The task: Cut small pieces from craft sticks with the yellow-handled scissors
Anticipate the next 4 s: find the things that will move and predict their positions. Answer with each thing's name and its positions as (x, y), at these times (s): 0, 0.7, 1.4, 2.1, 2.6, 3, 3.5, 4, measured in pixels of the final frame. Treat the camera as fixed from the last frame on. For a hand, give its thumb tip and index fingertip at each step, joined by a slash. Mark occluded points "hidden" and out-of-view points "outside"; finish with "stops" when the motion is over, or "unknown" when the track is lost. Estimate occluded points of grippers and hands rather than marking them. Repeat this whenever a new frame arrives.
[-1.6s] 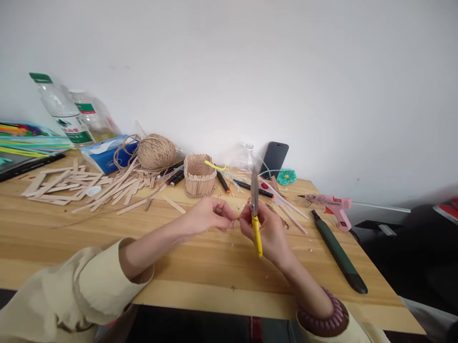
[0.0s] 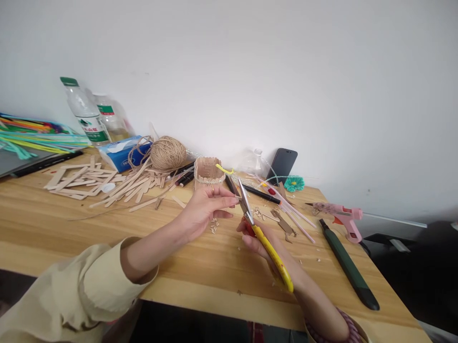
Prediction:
right hand: (240, 235)/(243, 235) (240, 235)/(241, 235) (241, 233)/(242, 237) (242, 230)/(250, 242) (241, 231)/(252, 242) (242, 235)/(247, 243) (240, 233)/(252, 241) (240, 234)/(254, 242)

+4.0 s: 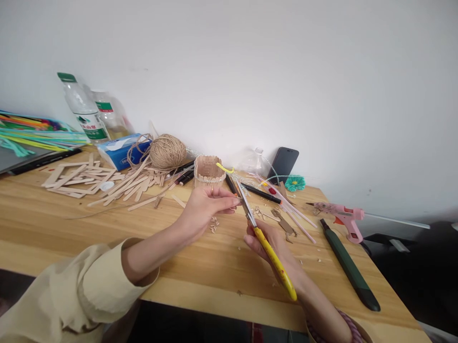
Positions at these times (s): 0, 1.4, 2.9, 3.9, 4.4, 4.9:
yellow and red handled scissors: (257, 230) (258, 232) (254, 230) (281, 217) (275, 216) (282, 217)
small craft stick piece: (240, 200) (241, 200) (237, 200) (239, 203) (246, 220) (249, 219)
left hand: (242, 199)/(237, 199) (241, 199)/(238, 199) (238, 199)/(235, 199) (240, 202)/(237, 201) (245, 221)/(250, 217) (248, 217)/(248, 219)
right hand: (241, 234)/(255, 242) (246, 238)/(250, 246) (238, 236)/(249, 242) (256, 223)/(262, 223) (247, 221)/(257, 219) (251, 219)/(264, 217)

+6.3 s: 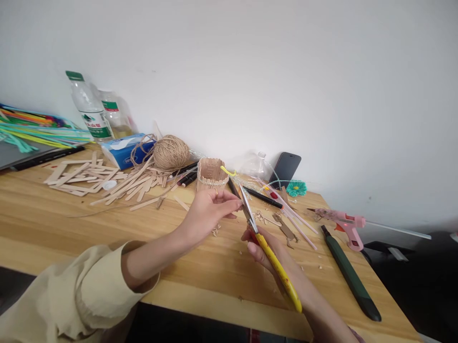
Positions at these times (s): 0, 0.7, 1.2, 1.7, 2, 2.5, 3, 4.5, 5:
small craft stick piece: (242, 203) (242, 204) (242, 205) (243, 207) (242, 207) (242, 207) (242, 206) (244, 210) (205, 231)
left hand: (244, 202)/(241, 204) (244, 201)/(243, 203) (243, 204)/(241, 206) (243, 205)/(241, 207) (244, 205)/(241, 207) (244, 205)/(241, 206) (244, 206)/(242, 207) (245, 209)/(242, 209) (205, 231)/(207, 235)
right hand: (244, 240)/(248, 248) (244, 240)/(254, 250) (244, 242)/(249, 252) (250, 244)/(247, 254) (250, 244)/(249, 254) (247, 245)/(252, 256) (245, 243)/(257, 257) (243, 247)/(261, 262) (250, 230)/(258, 250)

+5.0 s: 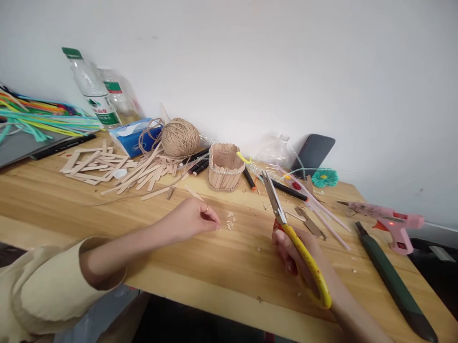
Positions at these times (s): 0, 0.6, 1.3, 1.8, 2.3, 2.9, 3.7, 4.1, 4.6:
yellow and red handled scissors: (286, 228) (286, 215) (284, 214) (284, 225) (272, 216) (280, 215) stops
small craft stick piece: (219, 226) (209, 221) (211, 220) (213, 219) (235, 222) (247, 225) stops
left hand: (219, 226)/(222, 230) (206, 216)/(210, 219) (210, 218)/(210, 222) (212, 217)/(212, 221) (234, 220)/(233, 223) (246, 220)/(246, 222) stops
right hand: (272, 229)/(281, 250) (277, 216)/(278, 236) (269, 218)/(279, 238) (280, 239)/(286, 234) (267, 227)/(268, 228) (248, 224)/(243, 236) (247, 222)/(239, 232) stops

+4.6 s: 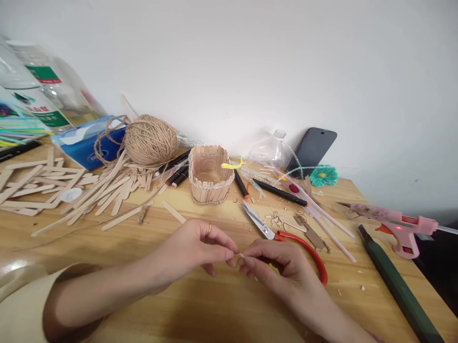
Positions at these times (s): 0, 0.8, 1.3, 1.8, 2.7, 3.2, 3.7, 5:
yellow and red handled scissors: (279, 240) (277, 244) (317, 254) (412, 274) (363, 272) (349, 247) (349, 227) (339, 228)
small craft stick piece: (238, 255) (221, 225) (224, 229) hidden hidden hidden hidden hidden
left hand: (237, 256)/(239, 256) (220, 224)/(219, 228) (226, 224)/(224, 228) (264, 210)/(267, 216) (277, 220)/(276, 219) (272, 215)/(272, 215) (255, 202)/(261, 208) (280, 222)/(269, 218)
right hand: (240, 260)/(229, 267) (283, 264)/(284, 244) (312, 268)/(322, 252) (353, 265)/(370, 256) (327, 272)/(331, 259) (316, 254)/(321, 239) (318, 231)/(322, 227) (288, 228)/(298, 219)

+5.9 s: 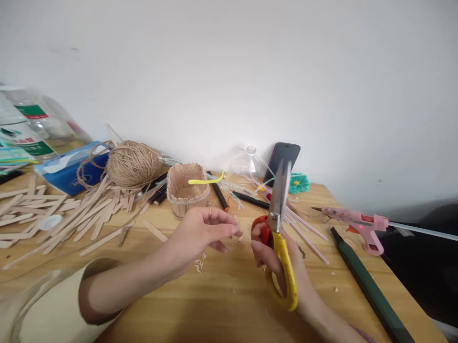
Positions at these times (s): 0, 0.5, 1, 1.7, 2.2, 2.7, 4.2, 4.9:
yellow and red handled scissors: (276, 234) (253, 253) (251, 254) (248, 254) (249, 254) (249, 254) (250, 256) (252, 256)
small craft stick piece: (240, 232) (232, 217) (230, 220) (228, 219) (229, 219) (229, 220) (231, 223) (231, 226)
left hand: (240, 228)/(238, 228) (233, 218)/(229, 218) (230, 219)/(224, 221) (230, 215)/(224, 220) (230, 217)/(225, 221) (230, 218)/(225, 222) (234, 221)/(232, 236) (231, 226)/(229, 234)
right hand: (246, 241)/(255, 243) (233, 264)/(236, 257) (231, 264)/(235, 254) (232, 265)/(236, 263) (233, 265)/(241, 267) (231, 265)/(236, 265) (236, 269)/(235, 267) (239, 272)/(238, 269)

